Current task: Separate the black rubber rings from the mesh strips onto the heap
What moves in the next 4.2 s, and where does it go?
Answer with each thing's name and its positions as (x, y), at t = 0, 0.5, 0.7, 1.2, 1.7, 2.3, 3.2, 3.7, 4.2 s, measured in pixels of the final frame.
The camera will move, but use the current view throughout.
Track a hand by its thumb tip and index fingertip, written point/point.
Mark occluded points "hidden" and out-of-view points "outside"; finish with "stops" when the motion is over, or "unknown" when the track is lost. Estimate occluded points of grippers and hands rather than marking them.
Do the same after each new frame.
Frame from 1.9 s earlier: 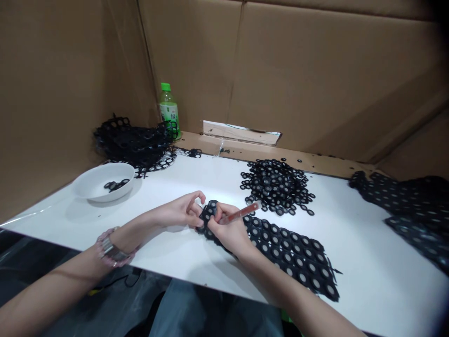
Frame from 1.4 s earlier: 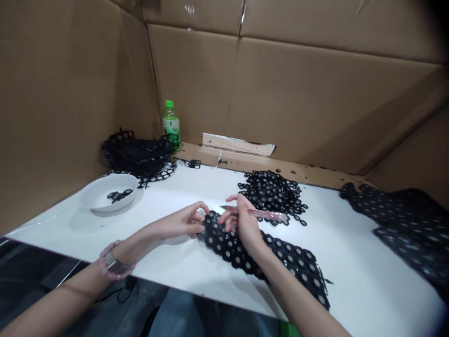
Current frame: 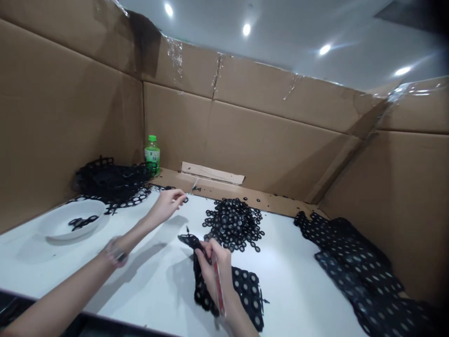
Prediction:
black rubber mesh strip: (228, 284) (227, 272) (239, 280) (229, 277) (223, 269) (250, 224) (245, 213) (245, 208) (251, 209)
slim pink metal tool: (218, 284) (245, 282) (230, 281) (276, 281) (269, 266) stops
left hand: (191, 200)/(191, 204) (225, 213)/(221, 220) (222, 239)/(219, 242) (205, 238)/(202, 246) (218, 227)/(209, 231) (261, 193)/(266, 180) unknown
right hand: (199, 249)/(211, 260) (231, 242)/(236, 258) (219, 251)/(218, 254) (278, 266)/(268, 265) (225, 246)/(223, 221) (261, 199)/(256, 186) (243, 189)/(242, 189) (251, 184)/(246, 183) (256, 185)/(249, 184)

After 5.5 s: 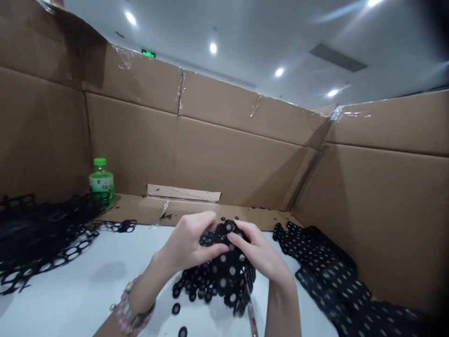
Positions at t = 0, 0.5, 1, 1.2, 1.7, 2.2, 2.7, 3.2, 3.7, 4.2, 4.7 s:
black rubber mesh strip: (233, 265) (239, 273) (282, 298) (255, 280) (224, 263) (218, 261) (216, 264) (238, 264) (223, 262) (226, 261) (222, 258)
left hand: (226, 240)/(210, 237) (220, 216)/(210, 229) (195, 197)/(188, 210) (205, 216)/(197, 226) (219, 216)/(221, 225) (216, 213)/(217, 213) (224, 224)/(229, 229) unknown
right hand: (229, 232)/(223, 236) (234, 233)/(238, 245) (277, 239)/(273, 236) (258, 234)/(253, 235) (228, 231)/(225, 239) (230, 230)/(222, 238) (225, 231)/(227, 249) (246, 228)/(244, 239) (231, 228)/(231, 237) (234, 227)/(234, 234) (228, 230)/(227, 239)

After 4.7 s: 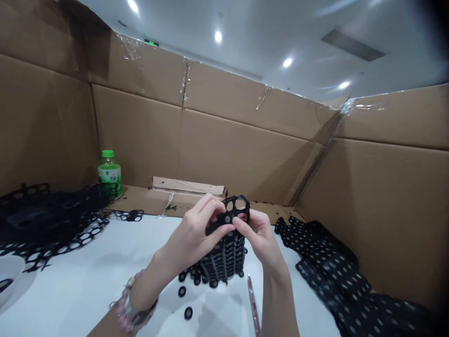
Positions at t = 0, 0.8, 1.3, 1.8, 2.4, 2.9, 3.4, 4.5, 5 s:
black rubber mesh strip: (226, 245) (232, 242) (229, 251) (236, 255) (222, 268) (249, 248) (232, 258) (223, 268) (234, 259)
left hand: (230, 225)/(224, 220) (215, 224)/(201, 234) (190, 186)/(188, 203) (212, 213)/(205, 223) (230, 226)/(222, 239) (197, 195)/(194, 205) unknown
right hand: (232, 220)/(231, 228) (243, 212)/(238, 218) (256, 209)/(249, 209) (244, 226)/(253, 235) (231, 236)/(236, 241) (271, 219)/(269, 218) (245, 224)/(242, 211) (237, 224)/(236, 229) (256, 208)/(251, 212)

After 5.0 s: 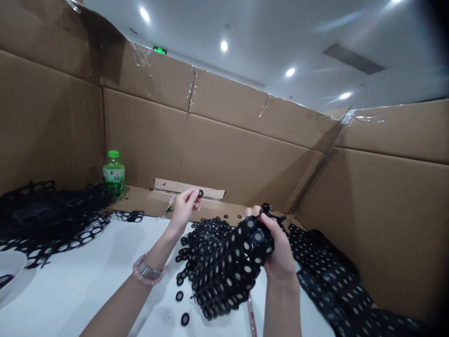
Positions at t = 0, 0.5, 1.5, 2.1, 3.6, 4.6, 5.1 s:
black rubber mesh strip: (235, 262) (227, 250) (237, 244) (229, 250) (228, 228) (229, 243) (237, 226)
left hand: (203, 190)/(208, 201) (215, 208)/(212, 218) (218, 215)/(214, 221) (236, 230)/(229, 223) (235, 221)/(230, 213) (239, 220)/(233, 221) (236, 226)/(240, 219)
right hand: (258, 213)/(253, 217) (242, 219)/(244, 213) (241, 212)/(243, 210) (237, 220)/(252, 221) (234, 214)/(245, 209) (239, 219)/(249, 209) (240, 222)/(248, 219)

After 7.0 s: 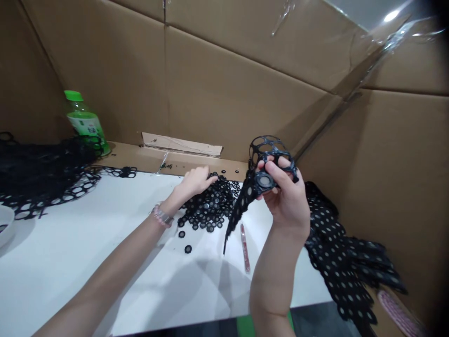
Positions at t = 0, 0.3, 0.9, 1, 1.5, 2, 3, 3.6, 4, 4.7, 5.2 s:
black rubber mesh strip: (251, 185) (241, 185) (243, 183) (244, 183) (246, 185) (252, 194) (258, 207) (223, 203) (226, 204) (234, 212) (248, 194)
left hand: (219, 178)/(213, 179) (249, 187)/(238, 175) (243, 180)/(246, 176) (243, 179)/(247, 174) (244, 185)/(247, 170) (234, 173)/(239, 162) (215, 180)/(216, 179) (230, 173)/(225, 185) (230, 168)/(225, 184) (224, 154)/(225, 162) (217, 192)/(214, 195)
right hand: (267, 162)/(266, 159) (253, 170)/(251, 163) (243, 181)/(249, 165) (244, 181)/(252, 164) (250, 178)/(260, 163) (245, 181)/(256, 166) (269, 170)/(264, 159) (265, 188)/(249, 176) (240, 180)/(241, 180) (247, 176)/(266, 180) (255, 159)/(260, 163)

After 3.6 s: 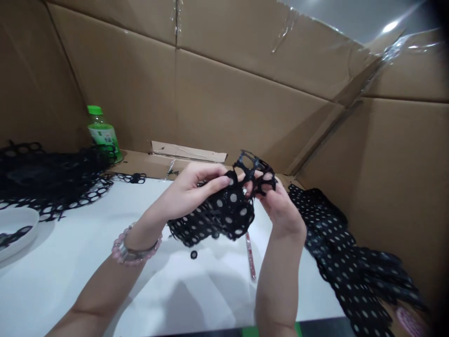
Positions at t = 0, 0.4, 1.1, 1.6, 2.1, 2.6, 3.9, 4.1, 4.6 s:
black rubber mesh strip: (226, 206) (229, 207) (236, 215) (249, 199) (236, 197) (243, 190) (235, 195) (249, 203) (246, 189)
small black rubber ring: hidden hidden hidden hidden hidden hidden (228, 169) (204, 159) hidden
left hand: (232, 178)/(228, 189) (232, 174)/(228, 188) (226, 161)/(228, 169) (221, 197)/(218, 200) (234, 173)/(233, 177) (217, 190)/(215, 192) (225, 160)/(226, 168) (209, 156)/(211, 164) (223, 172)/(221, 177)
right hand: (264, 192)/(250, 181) (242, 185)/(242, 185) (248, 181)/(265, 185) (255, 165)/(260, 169) (243, 179)/(253, 171) (251, 170)/(259, 169) (246, 180)/(259, 168) (269, 176)/(283, 178) (256, 167)/(264, 166)

